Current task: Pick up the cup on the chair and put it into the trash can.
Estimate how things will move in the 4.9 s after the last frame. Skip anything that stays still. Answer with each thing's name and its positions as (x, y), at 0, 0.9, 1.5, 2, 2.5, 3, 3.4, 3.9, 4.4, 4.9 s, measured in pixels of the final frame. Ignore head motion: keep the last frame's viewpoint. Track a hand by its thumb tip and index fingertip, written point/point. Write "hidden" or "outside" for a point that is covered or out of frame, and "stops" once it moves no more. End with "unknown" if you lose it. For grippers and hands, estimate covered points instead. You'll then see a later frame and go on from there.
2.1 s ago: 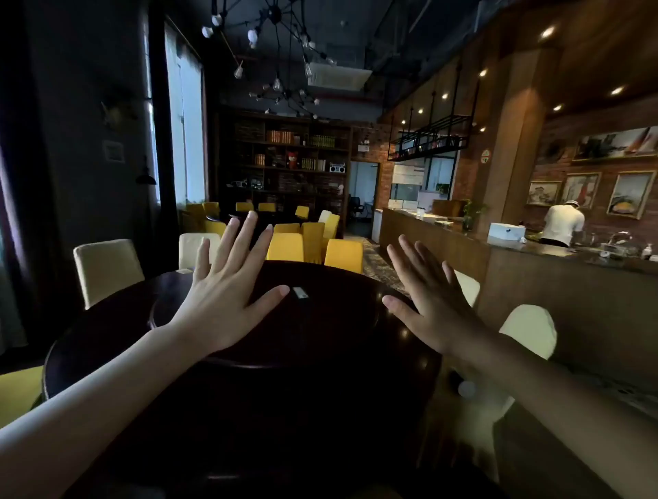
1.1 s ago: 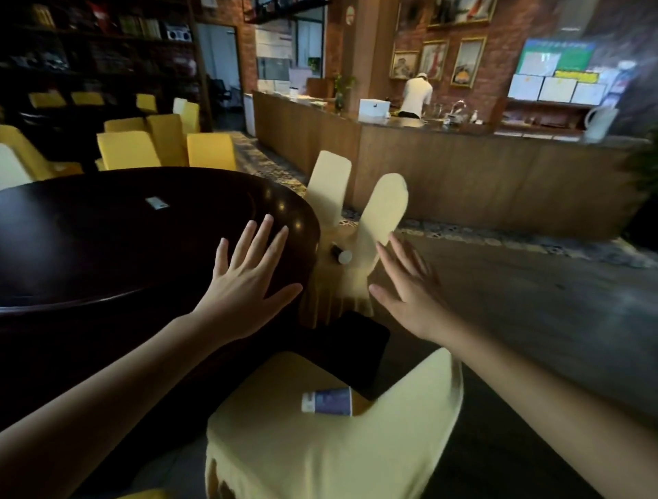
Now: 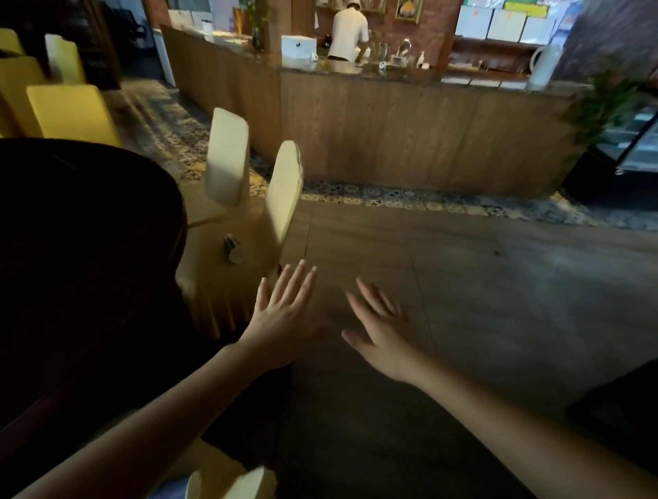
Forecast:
blue paper cup: (232, 249) (232, 249) (232, 249) (232, 249) (232, 249) (239, 256) (260, 291) (255, 324) (249, 338) hidden
left hand: (332, 317)/(312, 261) (326, 212)/(298, 195) (254, 211)/(229, 202) (245, 225)/(238, 241) (237, 241)/(244, 247) (244, 260)/(247, 266) unknown
right hand: (341, 328)/(346, 285) (315, 206)/(307, 190) (248, 189)/(240, 178) (237, 204)/(233, 199) (228, 227)/(228, 229) (233, 244)/(234, 247) (255, 279)/(254, 280) (244, 308)/(238, 313) (244, 324)/(235, 325) (224, 307)/(202, 309)

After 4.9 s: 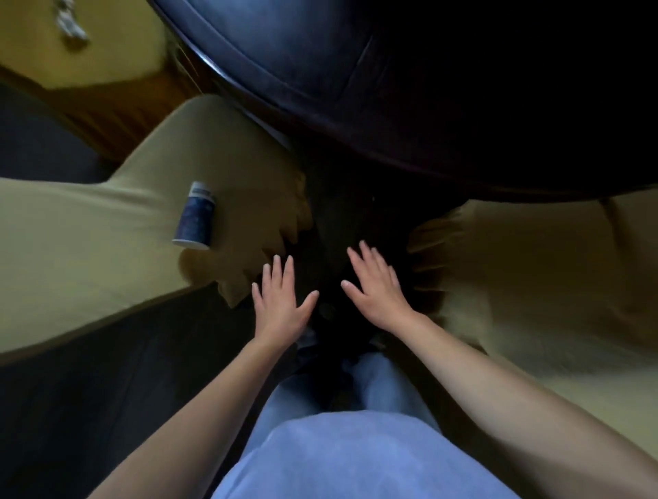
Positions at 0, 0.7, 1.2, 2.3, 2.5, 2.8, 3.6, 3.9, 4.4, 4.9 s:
blue paper cup: (195, 216) (195, 216) (195, 216) (206, 224) (235, 232) (298, 259) (353, 273) (375, 279) hidden hidden
left hand: (313, 287)/(286, 252) (278, 270)/(240, 250) (206, 232)/(178, 228) (197, 247)/(196, 246) (222, 255)/(222, 254) (279, 279)/(280, 275) (344, 309)/(326, 306) (354, 296)/(332, 275) (392, 291)/(374, 243) (259, 323)/(213, 240)
right hand: (343, 279)/(351, 245) (322, 251)/(323, 215) (225, 206)/(228, 180) (215, 194)/(221, 187) (248, 204)/(250, 204) (317, 237)/(322, 229) (377, 278)/(381, 267) (391, 284)/(394, 276) (404, 286)/(405, 249) (262, 307)/(265, 234)

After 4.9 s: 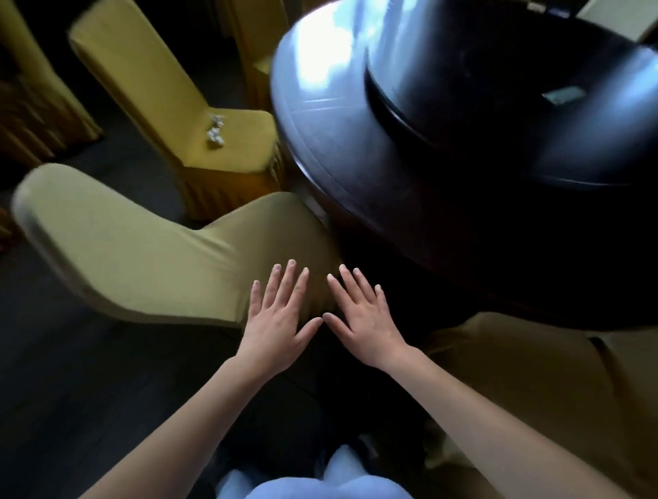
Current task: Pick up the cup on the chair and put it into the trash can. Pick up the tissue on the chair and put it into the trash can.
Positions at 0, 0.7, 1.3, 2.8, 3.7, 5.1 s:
crumpled white tissue: (217, 121) (217, 121) (217, 121) (217, 121) (217, 121) (140, 53)
crumpled white tissue: (215, 137) (215, 137) (215, 137) (215, 137) (215, 137) (156, 94)
left hand: (323, 316)/(306, 264) outside outside (153, 50)/(159, 41) (200, 116)/(213, 113) (146, 52)/(145, 54)
right hand: (324, 310)/(332, 272) outside outside/(2, 100) (157, 64)/(177, 55) (204, 124)/(218, 124) (149, 91)/(158, 89)

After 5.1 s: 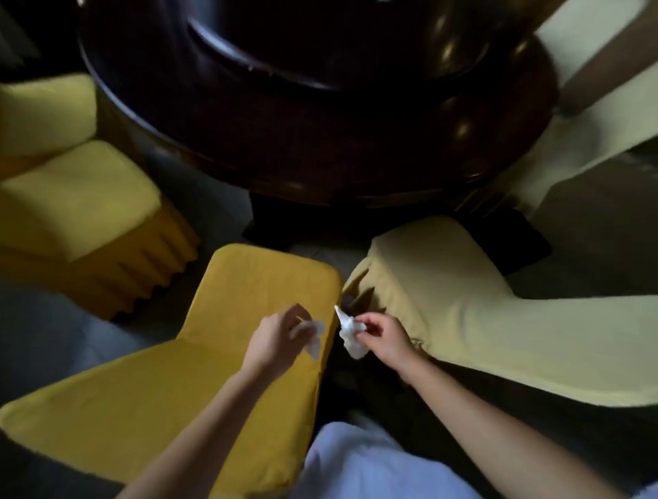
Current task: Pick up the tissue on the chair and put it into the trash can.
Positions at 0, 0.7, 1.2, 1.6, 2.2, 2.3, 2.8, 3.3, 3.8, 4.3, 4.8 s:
crumpled white tissue: (311, 335) outside outside outside outside outside (654, 206) (601, 191) (554, 205) hidden hidden
crumpled white tissue: (352, 334) outside outside outside outside outside outside (605, 191) (554, 206) hidden hidden
left hand: (313, 324)/(309, 329) outside outside outside outside outside (656, 198)/(654, 199) (596, 188)/(598, 186) (563, 208)/(546, 215) (599, 179)/(577, 169) outside
right hand: (360, 338)/(351, 326) outside outside outside outside outside outside (605, 190)/(609, 191) (575, 207)/(560, 207) (595, 190)/(579, 182) outside

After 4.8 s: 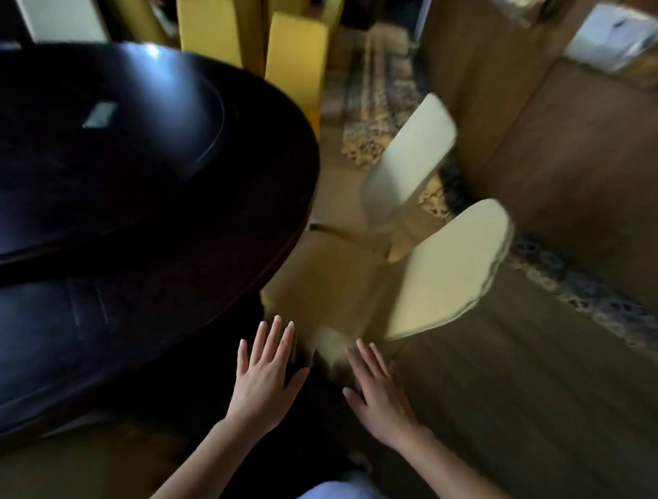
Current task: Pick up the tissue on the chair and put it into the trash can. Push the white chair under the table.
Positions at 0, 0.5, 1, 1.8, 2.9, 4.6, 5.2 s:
white covered chair: (386, 293) (386, 293) (386, 293) (386, 293) (362, 286) (358, 264) (358, 264)
left hand: (307, 367)/(289, 316) (461, 289)/(431, 236) (539, 249)/(510, 210) (519, 199)/(462, 202) (466, 249)/(454, 253) (472, 147)/(451, 128) (459, 139)/(443, 136)
right hand: (345, 383)/(348, 341) (460, 304)/(461, 264) (550, 270)/(552, 232) (501, 222)/(489, 195) (458, 213)/(448, 219) (468, 125)/(458, 116) (459, 131)/(445, 117)

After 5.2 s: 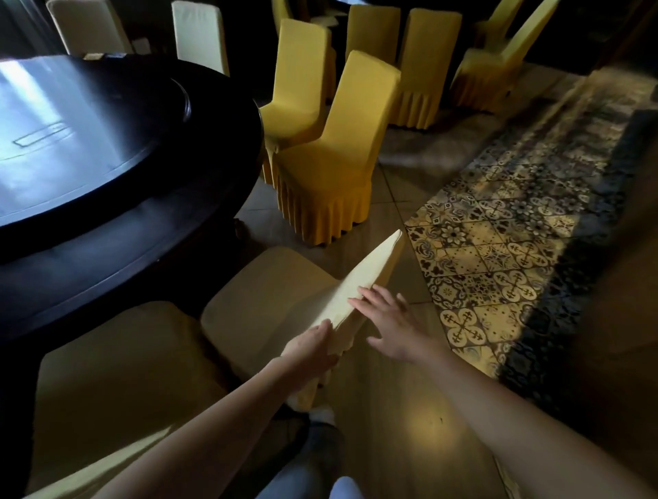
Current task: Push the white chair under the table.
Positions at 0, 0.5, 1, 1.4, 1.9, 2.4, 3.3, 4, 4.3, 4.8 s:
white covered chair: (123, 412) (123, 412) (123, 412) (123, 412) (123, 412) (123, 412) (123, 412) (87, 455) (85, 459) (103, 455)
white covered chair: (308, 314) (315, 317) (308, 316) (305, 324) (277, 336) (280, 336) (269, 304) stops
left hand: (336, 357)/(329, 328) (344, 354)/(330, 346) (338, 346)/(334, 342) (326, 348)/(318, 342) (223, 384)/(228, 372) (244, 391)/(240, 372) (248, 324)/(237, 321) (91, 484)/(100, 449) (84, 475)/(100, 459) (145, 423)/(153, 421)
right hand: (367, 335)/(350, 295) (380, 280)/(362, 277) (384, 277)/(370, 277) (375, 295)/(356, 297) (314, 357)/(294, 345) (314, 357)/(295, 346) (303, 282)/(282, 280) (231, 338)/(223, 322) (224, 340)/(219, 325) (230, 349)/(225, 335)

